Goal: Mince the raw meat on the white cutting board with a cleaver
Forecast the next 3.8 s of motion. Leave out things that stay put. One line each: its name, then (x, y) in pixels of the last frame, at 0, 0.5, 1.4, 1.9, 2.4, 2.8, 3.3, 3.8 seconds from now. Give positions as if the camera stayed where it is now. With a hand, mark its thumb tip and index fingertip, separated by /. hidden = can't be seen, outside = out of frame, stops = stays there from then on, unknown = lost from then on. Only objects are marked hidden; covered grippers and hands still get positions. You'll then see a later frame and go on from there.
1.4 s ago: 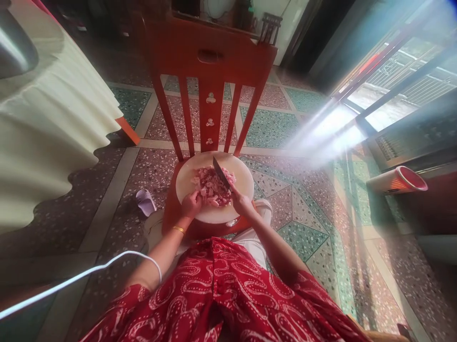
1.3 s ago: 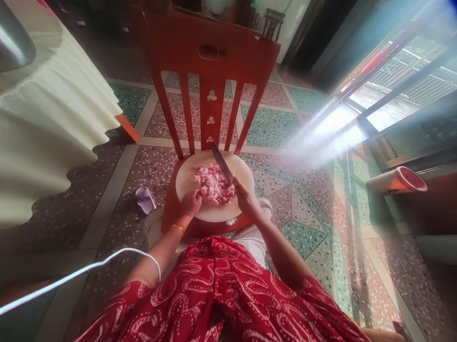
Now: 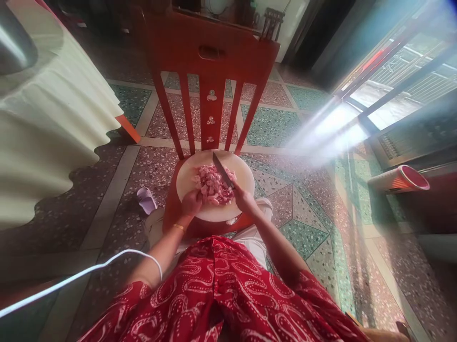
steel cleaver: (224, 173) (225, 159) (225, 171) (242, 157) (220, 175) (227, 146) (224, 150) (219, 177)
left hand: (199, 193)/(201, 193) (199, 193)/(202, 194) (210, 202)/(206, 187) (227, 177)/(227, 167) (198, 188)/(202, 187) (199, 191)/(202, 190) stops
right hand: (234, 191)/(231, 179) (238, 186)/(236, 173) (237, 196)/(234, 184) (251, 191)/(250, 178) (231, 192)/(229, 180) (236, 188)/(236, 173) (234, 189)/(234, 174) (232, 196)/(230, 184)

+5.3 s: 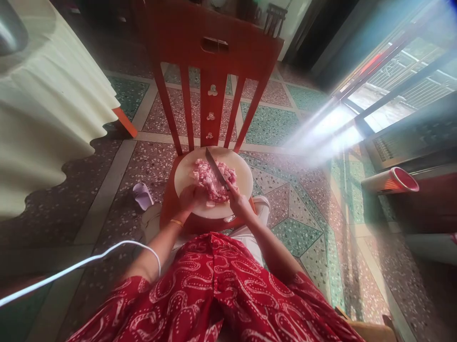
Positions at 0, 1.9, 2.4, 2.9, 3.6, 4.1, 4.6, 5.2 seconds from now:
steel cleaver: (216, 169) (238, 182) (216, 165) (216, 166) (223, 130) (224, 120) (224, 133) (226, 150)
right hand: (229, 193)/(226, 181) (239, 200)/(241, 194) (226, 186)/(223, 176) (226, 185)/(224, 174) (234, 174)/(234, 160) (234, 171)/(234, 157) (236, 175)/(235, 161) unknown

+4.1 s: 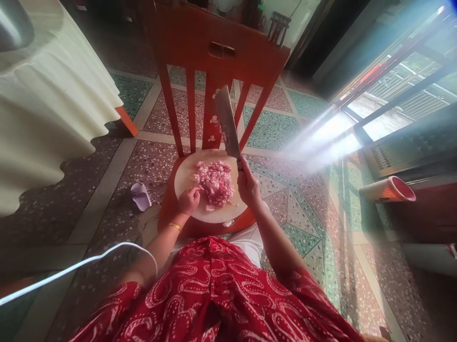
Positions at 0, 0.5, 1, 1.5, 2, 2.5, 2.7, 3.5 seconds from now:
steel cleaver: (228, 125) (228, 138) (228, 154) (228, 166) (230, 165) (225, 170) stops
left hand: (196, 192)/(200, 191) (196, 192)/(200, 191) (196, 192)/(199, 191) (196, 192)/(200, 191) (177, 163)/(179, 162) (189, 152)/(182, 156) (186, 155)/(179, 158) (192, 155)/(193, 156)

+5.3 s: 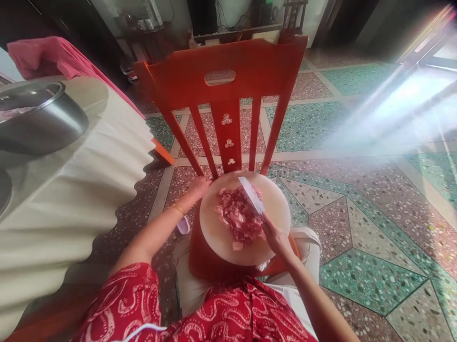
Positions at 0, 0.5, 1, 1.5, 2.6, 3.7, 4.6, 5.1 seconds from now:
steel cleaver: (252, 197) (251, 196) (251, 197) (264, 199) (257, 189) hidden (254, 167) (238, 201)
left hand: (212, 185)/(214, 185) (213, 180)/(214, 181) (213, 175)/(214, 177) (224, 191)/(225, 189) (221, 222)/(225, 218) (224, 223)/(231, 220) (214, 220)/(218, 217) (215, 220)/(218, 217)
right hand: (264, 225)/(262, 213) (264, 226)/(262, 215) (264, 226)/(261, 214) (276, 230)/(271, 222) (285, 234)/(279, 212) unknown

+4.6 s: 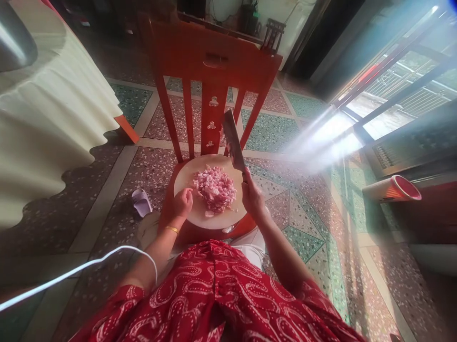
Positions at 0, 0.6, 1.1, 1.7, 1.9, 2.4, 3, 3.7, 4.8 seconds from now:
steel cleaver: (233, 143) (215, 174) (215, 177) (214, 180) (222, 164) (219, 179) (219, 174) (224, 171) (235, 170)
right hand: (241, 187)/(240, 173) (229, 190)/(227, 178) unknown

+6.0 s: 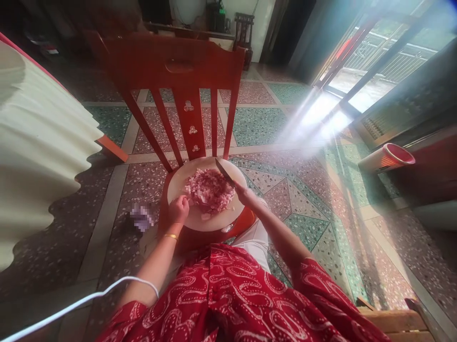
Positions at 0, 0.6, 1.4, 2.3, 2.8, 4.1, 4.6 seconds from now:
steel cleaver: (226, 174) (228, 168) hidden (199, 144) (193, 143) (198, 162) hidden
left hand: (184, 198)/(187, 197) (185, 197)/(187, 197) (210, 201)/(211, 195) (184, 207)/(189, 204) (182, 201)/(186, 198) (186, 202)/(190, 199) (185, 203)/(189, 199)

